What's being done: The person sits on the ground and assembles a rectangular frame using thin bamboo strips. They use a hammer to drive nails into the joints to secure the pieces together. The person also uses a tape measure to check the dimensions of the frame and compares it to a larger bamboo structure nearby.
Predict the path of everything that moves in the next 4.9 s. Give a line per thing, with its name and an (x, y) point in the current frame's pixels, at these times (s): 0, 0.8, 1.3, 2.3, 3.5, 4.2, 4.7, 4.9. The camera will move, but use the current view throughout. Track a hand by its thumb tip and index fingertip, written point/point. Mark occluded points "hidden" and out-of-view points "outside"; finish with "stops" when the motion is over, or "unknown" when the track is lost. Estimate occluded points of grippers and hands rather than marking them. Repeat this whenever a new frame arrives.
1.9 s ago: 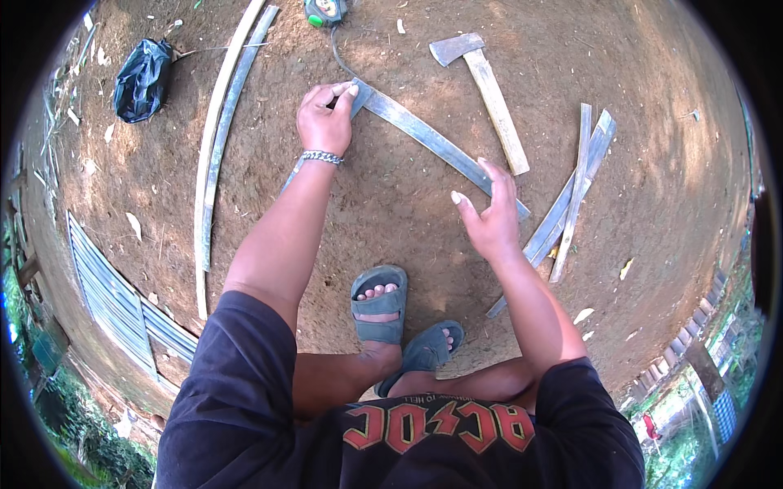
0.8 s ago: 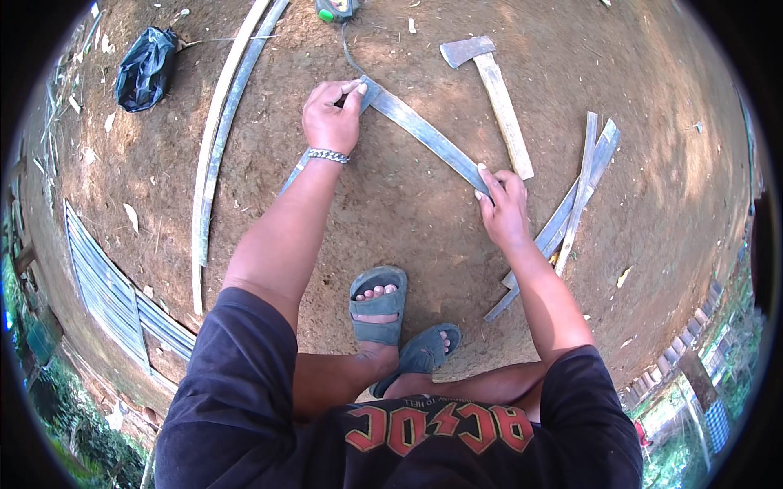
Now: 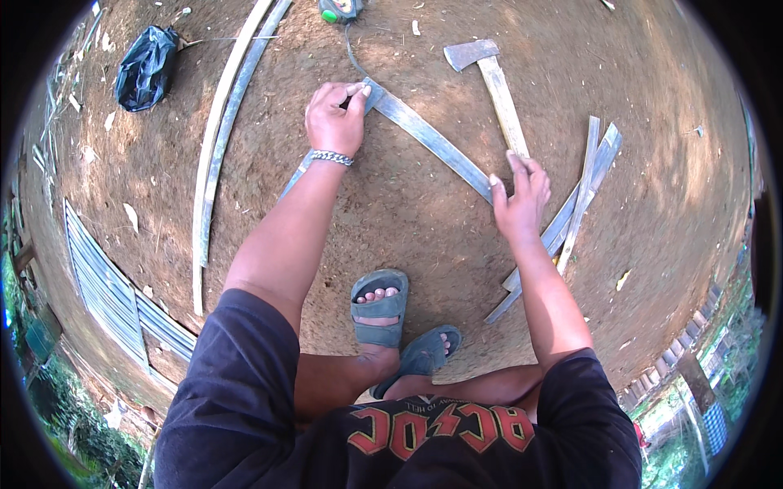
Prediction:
hatchet with wooden handle: (499, 95) (451, 105) (420, 102) (425, 108) (456, 122) stops
long blue-gray bamboo frame strip: (297, 174) (297, 198) (299, 189) (301, 189) (299, 185) stops
right hand: (497, 184)/(511, 154) (473, 188)/(477, 161) (467, 157)/(462, 121) (472, 160)/(467, 126) (477, 182)/(486, 154) stops

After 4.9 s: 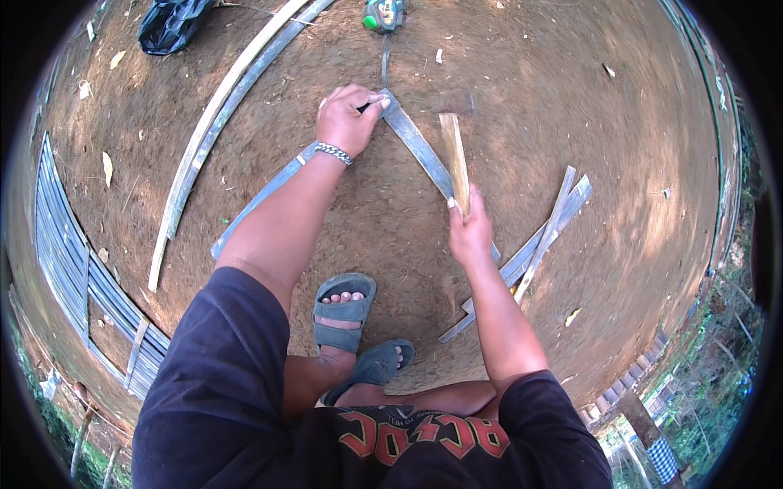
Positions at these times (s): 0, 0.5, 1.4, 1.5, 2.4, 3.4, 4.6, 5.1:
hatchet with wooden handle: (455, 149) (451, 150) (426, 140) (422, 135) (423, 141) (513, 145) (455, 131) (513, 139)
long blue-gray bamboo frame strip: (291, 169) (294, 161) (291, 167) (291, 167) (292, 172) (295, 173) (295, 173) (374, 105)
left hand: (382, 104)/(377, 98) (380, 100)/(373, 95) (381, 104)/(377, 103) (382, 104)/(379, 104) (365, 103)/(366, 88) (368, 105)/(368, 85) (370, 105)/(369, 84) (358, 107)/(358, 76)
right hand: (454, 204)/(472, 181) (451, 204)/(468, 180) (434, 196)/(447, 163) (434, 196)/(446, 163) (437, 196)/(445, 162) (451, 183)/(466, 160) (454, 187)/(464, 171) (507, 185)/(531, 164)

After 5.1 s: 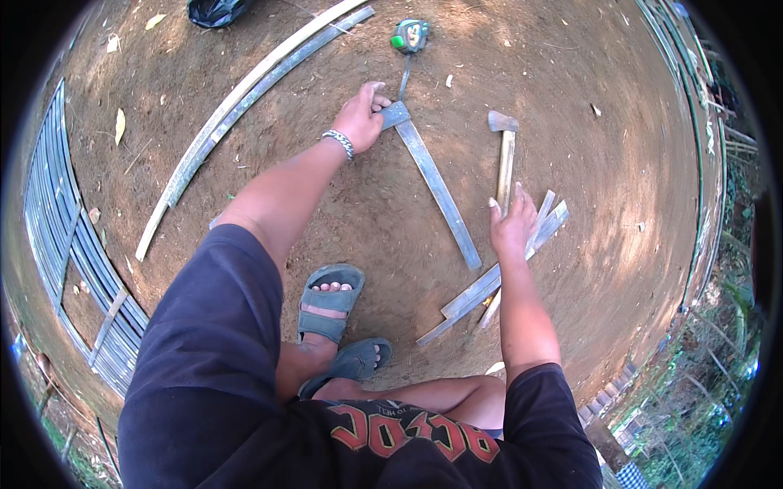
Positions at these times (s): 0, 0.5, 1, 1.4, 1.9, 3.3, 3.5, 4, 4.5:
short blue-gray bamboo frame strip: (439, 191) (441, 186) (478, 239) (462, 333) (460, 288) (441, 166) (441, 164) (457, 159) (489, 157)
long blue-gray bamboo frame strip: (389, 116) (328, 149) (325, 181) (275, 244) (279, 212) (306, 128) (310, 129) (329, 110) (364, 99)
left hand: (375, 115)/(380, 88) (292, 177)/(287, 143) (281, 197)/(266, 194) (269, 135)/(241, 138) (271, 171)/(247, 169) (241, 188)/(230, 172) (242, 190)/(232, 175) (252, 166)/(244, 150) (286, 146)/(279, 128)
right hand: (494, 203)/(518, 187) (456, 243)/(469, 233) (496, 266)/(512, 263) (547, 262)/(562, 272) (529, 265)/(545, 266) (471, 243)/(479, 224) (473, 241)/(481, 224) (480, 236)/(491, 222) (506, 240)/(521, 226)

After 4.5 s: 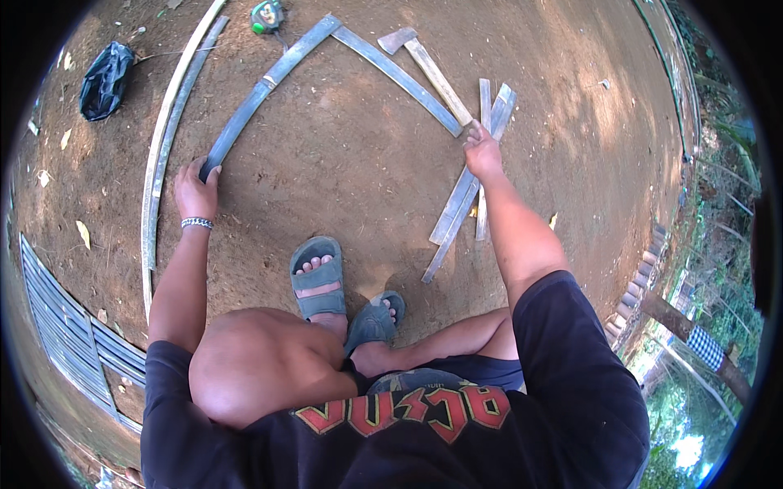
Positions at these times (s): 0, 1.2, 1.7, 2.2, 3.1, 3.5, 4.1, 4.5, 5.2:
short blue-gray bamboo frame strip: (401, 78) (401, 78) (401, 78) (401, 78) (371, 69) (370, 69) (372, 76) stops
long blue-gray bamboo frame strip: (259, 92) (250, 94) (256, 98) (249, 108) (243, 112) (244, 112) (321, 101) stops
green tape measure: (266, 17) (266, 17) (266, 17) (266, 17) (266, 17) (266, 17) (266, 17) (272, 10) (244, 131)
wide gray bamboo strip: (466, 186) (480, 162) stops
left hand: (215, 169)/(203, 158) (207, 184)/(194, 174) (224, 182)/(205, 178) (219, 190)/(201, 188) (212, 192)/(196, 189) (215, 193)/(198, 193) (222, 123)/(201, 110) (278, 18)/(255, 8) (266, 131)/(242, 111)
right hand: (465, 146)/(474, 126) (452, 205)/(469, 192) (447, 202)/(467, 193) (447, 205)/(469, 193) (427, 123)/(441, 102) (426, 124)/(439, 103) (422, 170)/(424, 149) (393, 265)/(391, 258) (366, 211)/(368, 174)

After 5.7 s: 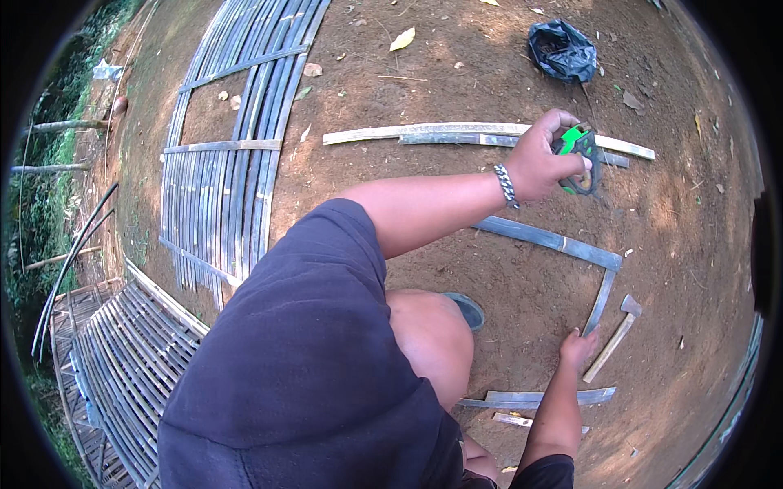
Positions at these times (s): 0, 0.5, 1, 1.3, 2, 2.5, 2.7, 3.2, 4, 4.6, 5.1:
short blue-gray bamboo frame strip: (601, 302) (601, 302) (612, 277) (601, 299) stops
long blue-gray bamboo frame strip: (547, 240) (543, 236) (544, 215) (539, 220) stops
green tape measure: (575, 159) (477, 270) (474, 266) (481, 269) (493, 298) (488, 343) (487, 376) (527, 377) (460, 431) (202, 68) (200, 32)
left hand: (586, 169)/(577, 137) (488, 271)/(492, 262) (486, 266)/(490, 258) (491, 270)/(495, 261) (491, 296)/(487, 284) (474, 241)/(474, 236) (447, 173)/(446, 171) (445, 143)/(440, 138) (280, 348)/(281, 342) (176, 253)/(184, 252) (185, 162)/(191, 161)
right hand: (577, 330)/(600, 324) (585, 334)/(603, 319) (596, 315)/(613, 298) (574, 300)/(598, 289) (473, 306)/(500, 273) (474, 354)/(499, 326) (477, 386)/(496, 360) (515, 388)/(529, 362) (470, 435)/(469, 385) (211, 56)/(217, 75) (231, 22)/(227, 37)

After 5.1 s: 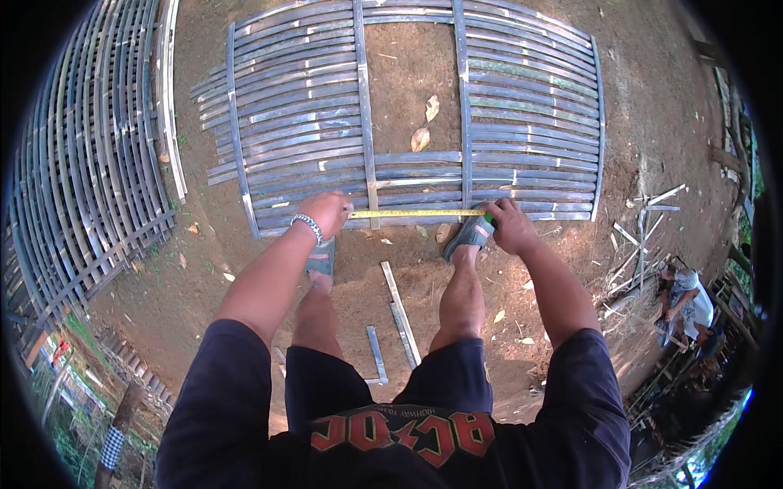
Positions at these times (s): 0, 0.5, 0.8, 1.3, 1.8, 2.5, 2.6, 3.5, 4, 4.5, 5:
green tape measure: (491, 219) (501, 155) (494, 154) stops
left hand: (342, 214)/(345, 214) (369, 147)/(368, 147) (362, 144)/(362, 143) (361, 144)/(360, 145) stops
right hand: (494, 226)/(483, 206) (512, 163)/(496, 148) (504, 159)/(489, 145) stops

